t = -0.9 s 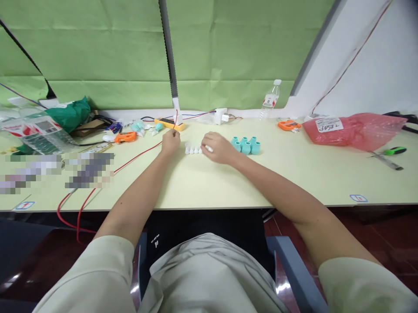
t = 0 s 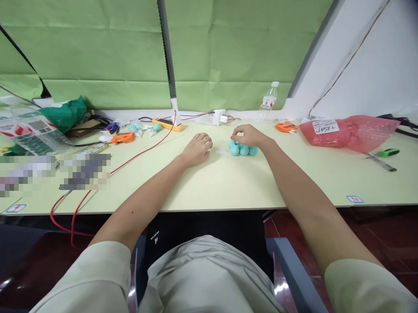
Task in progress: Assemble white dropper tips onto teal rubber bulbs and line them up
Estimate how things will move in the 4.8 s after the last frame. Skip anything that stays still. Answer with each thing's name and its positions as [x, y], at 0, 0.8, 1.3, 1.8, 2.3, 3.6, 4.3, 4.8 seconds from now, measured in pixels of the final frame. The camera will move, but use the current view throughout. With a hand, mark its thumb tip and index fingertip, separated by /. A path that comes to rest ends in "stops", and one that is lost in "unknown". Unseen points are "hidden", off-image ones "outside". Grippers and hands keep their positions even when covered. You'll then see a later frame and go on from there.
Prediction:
teal rubber bulb: [232, 143] [232, 143] [232, 143] [230, 143] [222, 136] [220, 161] stops
white dropper tip: hidden hidden [210, 145] [210, 123] [200, 141] [197, 143] [201, 140] [204, 142]
clear plastic connector: [219, 151] [219, 151] [219, 151] [219, 151] hidden [209, 144] stops
left hand: [208, 152]/[213, 150] [207, 153]/[215, 152] [211, 144]/[210, 144] [213, 121]/[208, 123] [198, 142]/[203, 145] [201, 148]/[201, 146] [202, 146]/[201, 146] [203, 148]/[203, 149]
right hand: [233, 137]/[233, 139] [233, 139]/[233, 140] [233, 139]/[233, 140] [233, 140]/[232, 139] [224, 136]/[223, 132] [213, 143]/[210, 142] [210, 144]/[206, 144] [208, 146]/[204, 149]

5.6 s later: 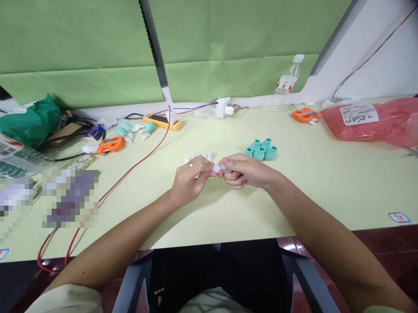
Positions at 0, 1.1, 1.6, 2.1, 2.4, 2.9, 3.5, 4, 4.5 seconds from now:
white dropper tip: [216, 169] [235, 140] [250, 130] [254, 128] [251, 133] [251, 133] [223, 147] [222, 150] [222, 151]
clear plastic connector: [224, 170] hidden hidden hidden hidden hidden [233, 147] stops
left hand: [215, 174]/[216, 172] [215, 162]/[214, 154] [227, 156]/[229, 156] [238, 156]/[236, 160] [237, 156]/[235, 159] [238, 155]/[237, 158] [219, 146]/[220, 146] [221, 153]/[217, 148] [215, 149]/[215, 145]
right hand: [221, 159]/[223, 177] [236, 141]/[238, 149] [248, 128]/[253, 130] [252, 124]/[256, 129] [255, 123]/[256, 131] [258, 121]/[257, 132] [230, 143]/[226, 146] [231, 147]/[223, 149] [221, 155]/[220, 151]

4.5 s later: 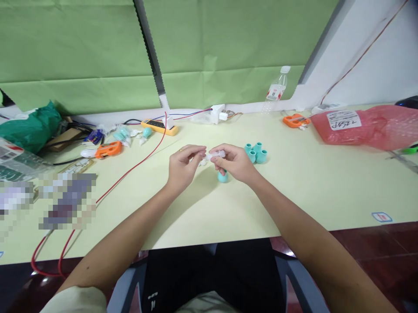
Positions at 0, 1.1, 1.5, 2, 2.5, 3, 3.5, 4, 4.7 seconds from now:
white dropper tip: [212, 155] [212, 158] [212, 157] [212, 158] [212, 160] [213, 160] [212, 159] [214, 157] [215, 166]
left hand: [206, 153]/[206, 149] [213, 160]/[214, 155] [213, 158]/[214, 154] [214, 160]/[210, 156] [215, 160]/[212, 161] [215, 160]/[211, 162] [214, 159]/[211, 162] [213, 158]/[209, 156] [215, 161]/[213, 162]

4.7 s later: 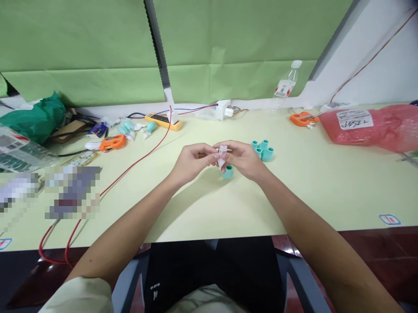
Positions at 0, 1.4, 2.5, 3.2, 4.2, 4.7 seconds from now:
white dropper tip: [221, 162] [222, 163] [236, 163] [219, 152] [204, 152] [202, 148]
clear plastic connector: [223, 150] [222, 151] [226, 159] hidden hidden hidden
left hand: [223, 156]/[219, 158] [216, 159]/[223, 156] [224, 165]/[227, 158] [219, 160]/[216, 159] [204, 146]/[205, 145] [200, 145]/[205, 145]
right hand: [221, 155]/[216, 151] [224, 151]/[219, 156] [226, 163]/[222, 164] [222, 148]/[218, 146] [239, 147]/[238, 151] [240, 152]/[238, 155]

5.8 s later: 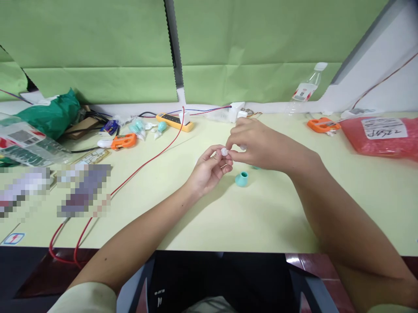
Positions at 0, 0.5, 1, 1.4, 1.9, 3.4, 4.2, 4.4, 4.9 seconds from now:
white dropper tip: [224, 152] [225, 152] [229, 157] [229, 157] [229, 157] [210, 148] [215, 154] [214, 154] [218, 157]
clear plastic connector: hidden hidden [247, 144] [247, 144] [246, 144] [220, 144] [224, 151] [223, 151] [232, 158]
left hand: [226, 151]/[225, 151] [227, 152]/[226, 153] [231, 157]/[230, 155] [231, 157]/[230, 156] [230, 157]/[229, 156] [211, 151]/[208, 148] [216, 158]/[214, 159] [214, 158]/[214, 158] [220, 160]/[216, 155]
right hand: [228, 152]/[233, 160] [229, 150]/[234, 162] [232, 155]/[235, 158] [233, 157]/[234, 159] [230, 157]/[235, 160] [215, 151]/[219, 144] [220, 160]/[216, 156] [216, 160]/[217, 156] [223, 163]/[223, 164]

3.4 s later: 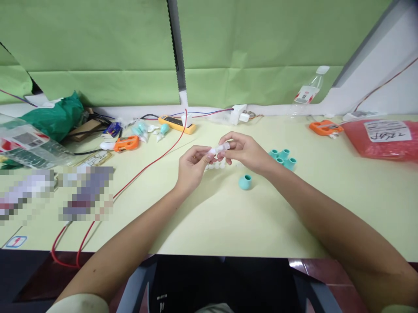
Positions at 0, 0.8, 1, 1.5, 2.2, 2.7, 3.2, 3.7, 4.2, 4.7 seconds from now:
teal rubber bulb: [246, 183] [246, 183] [246, 183] [246, 183] [243, 180] [237, 178] [231, 176] stops
white dropper tip: [214, 151] [218, 157] [218, 157] [222, 160] [255, 163] [252, 165] [246, 166] [244, 170] stops
clear plastic connector: [224, 147] [228, 154] [227, 154] [236, 161] [247, 169] [245, 172] [239, 171] [236, 174] stops
left hand: [214, 154]/[211, 151] [219, 161]/[218, 162] [218, 161]/[217, 161] [224, 163]/[219, 158] [250, 185]/[247, 180] [246, 181]/[243, 179] [242, 178]/[231, 178] [235, 179]/[228, 183] [236, 180]/[231, 184] [233, 180]/[230, 179]
right hand: [219, 154]/[223, 147] [224, 163]/[220, 159] [220, 164]/[221, 159] [226, 166]/[227, 167] [251, 172]/[250, 170] [247, 171]/[247, 174] [242, 172]/[239, 170] [240, 175]/[238, 176] [238, 175]/[238, 176] [234, 172]/[241, 177]

